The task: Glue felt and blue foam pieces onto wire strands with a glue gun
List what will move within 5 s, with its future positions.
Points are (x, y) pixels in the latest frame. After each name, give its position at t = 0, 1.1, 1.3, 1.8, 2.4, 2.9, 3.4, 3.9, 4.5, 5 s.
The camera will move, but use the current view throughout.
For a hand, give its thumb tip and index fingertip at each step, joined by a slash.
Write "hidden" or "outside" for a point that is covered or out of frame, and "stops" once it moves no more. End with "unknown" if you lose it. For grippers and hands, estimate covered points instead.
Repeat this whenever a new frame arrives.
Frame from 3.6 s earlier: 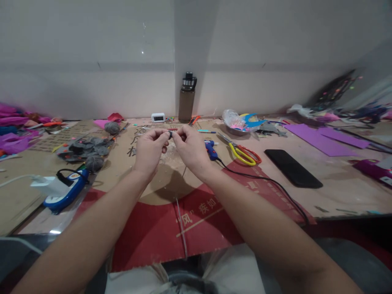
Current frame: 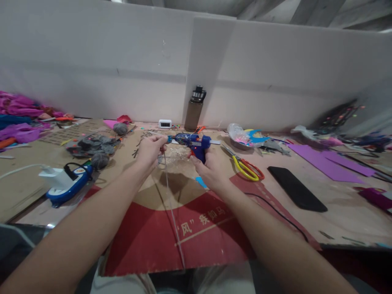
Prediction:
blue hot glue gun: hidden (195, 145) (196, 145) (196, 145) (198, 145) (201, 143) (209, 155) (215, 159) stops

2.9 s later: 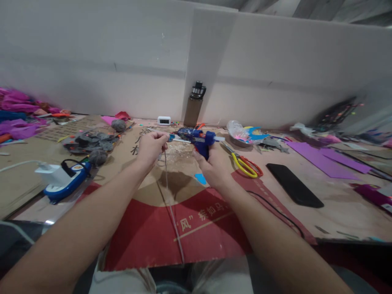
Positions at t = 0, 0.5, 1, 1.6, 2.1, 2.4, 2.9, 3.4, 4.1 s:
small blue foam piece with grey strand: (171, 137) (172, 132) (169, 131) (175, 134) (172, 137) (173, 138) (178, 137) (180, 139) (179, 143)
blue hot glue gun: (200, 140) (208, 152) (215, 156) stops
left hand: (170, 135)/(170, 139) (170, 131)/(171, 132) (165, 129)/(167, 130) (173, 132)/(172, 134) (171, 134)/(169, 139) (172, 136)/(171, 139) (178, 135)/(176, 137) (182, 137)/(183, 138) (180, 140)/(182, 141)
right hand: (195, 150)/(196, 144) (207, 150)/(213, 149) (167, 139)/(174, 136) (180, 131)/(179, 143) (177, 133)/(179, 142) (178, 133)/(178, 141) (181, 132)/(180, 136) (183, 133)/(184, 138) (181, 138)/(182, 141)

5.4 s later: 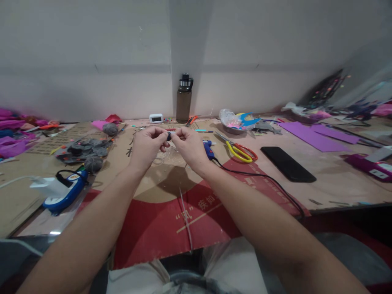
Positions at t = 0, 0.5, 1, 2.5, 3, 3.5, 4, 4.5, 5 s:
small blue foam piece with grey strand: (169, 136) (171, 136) (171, 138) (148, 126) (155, 131) (157, 134) (159, 134) (161, 134) (162, 134)
blue hot glue gun: (208, 148) (208, 148) (208, 148) (208, 148) (198, 138) (191, 137) (178, 137) (181, 135) (182, 135)
left hand: (169, 133)/(170, 137) (172, 134)/(173, 137) (173, 136)/(174, 136) (149, 125)/(145, 127) (155, 129)/(152, 131) (156, 132)/(154, 135) (157, 133)/(154, 136) (159, 133)/(158, 136) (161, 133)/(160, 136)
right hand: (172, 134)/(175, 141) (174, 133)/(174, 138) (174, 135)/(175, 139) (203, 135)/(204, 139) (201, 146)/(201, 143) unknown

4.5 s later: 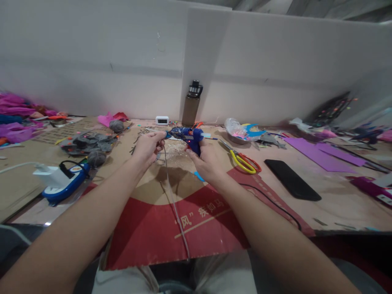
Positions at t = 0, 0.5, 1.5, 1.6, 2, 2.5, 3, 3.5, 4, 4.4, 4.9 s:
small blue foam piece with grey strand: (168, 135) (169, 135) (167, 134) (165, 134) (167, 131) (169, 133) (173, 135) (174, 136) (174, 137) (178, 140) (177, 141)
blue hot glue gun: (192, 136) (192, 137) (195, 135) (199, 133) (202, 150) (210, 153) stops
left hand: (166, 133)/(164, 136) (167, 134)/(167, 136) (166, 132)/(165, 136) (165, 132)/(164, 135) (165, 130)/(168, 130) (167, 132)/(170, 131) (173, 132)/(175, 134) (173, 133)/(173, 136) (175, 134)/(175, 136) (178, 136)/(178, 138) (178, 142)/(181, 139)
right hand: (188, 148)/(187, 145) (188, 149)/(187, 143) (190, 147)/(190, 146) (195, 144)/(195, 141) (204, 146)/(211, 145) (170, 133)/(175, 132) (179, 131)/(177, 139) (178, 131)/(180, 143) (176, 132)/(177, 141) (180, 133)/(178, 137) (178, 138)/(178, 140)

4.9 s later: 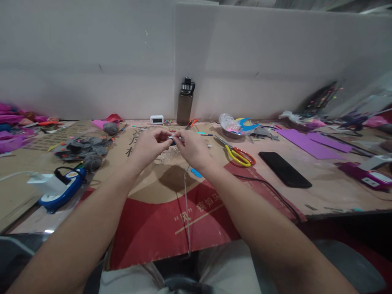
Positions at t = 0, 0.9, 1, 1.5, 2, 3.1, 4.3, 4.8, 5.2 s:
small blue foam piece with grey strand: (172, 140) (171, 139) (171, 139) (163, 132) (137, 121) (150, 130) (159, 130) (158, 132) (173, 140)
blue hot glue gun: (205, 150) (205, 150) (205, 150) (205, 150) (205, 150) (205, 150) (195, 148) (201, 123) (193, 125)
left hand: (173, 142)/(176, 138) (172, 136)/(171, 138) (173, 136)/(172, 139) (162, 130)/(161, 132) (138, 122)/(133, 122) (150, 130)/(146, 133) (158, 130)/(156, 132) (157, 131)/(154, 134) (173, 139)/(170, 141)
right hand: (173, 137)/(173, 140) (175, 137)/(176, 141) (175, 137)/(176, 141) (173, 138)/(172, 145) (166, 144)/(164, 141) (169, 143)/(160, 144) (198, 155)/(199, 153) (195, 136)/(195, 132) (182, 134)/(185, 134)

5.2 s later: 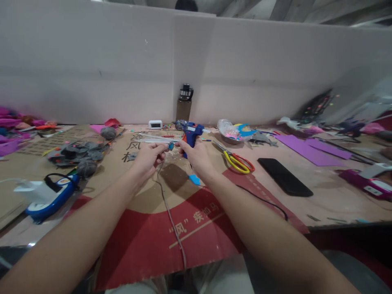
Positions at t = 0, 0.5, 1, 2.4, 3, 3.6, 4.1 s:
small blue foam piece with grey strand: (171, 146) (175, 149) (165, 141) (157, 137) stops
blue hot glue gun: (190, 132) (192, 133) hidden (179, 140) stops
left hand: (170, 145)/(168, 148) (175, 148)/(174, 151) (165, 142)/(163, 144) (155, 137)/(153, 139) (158, 136)/(157, 139) stops

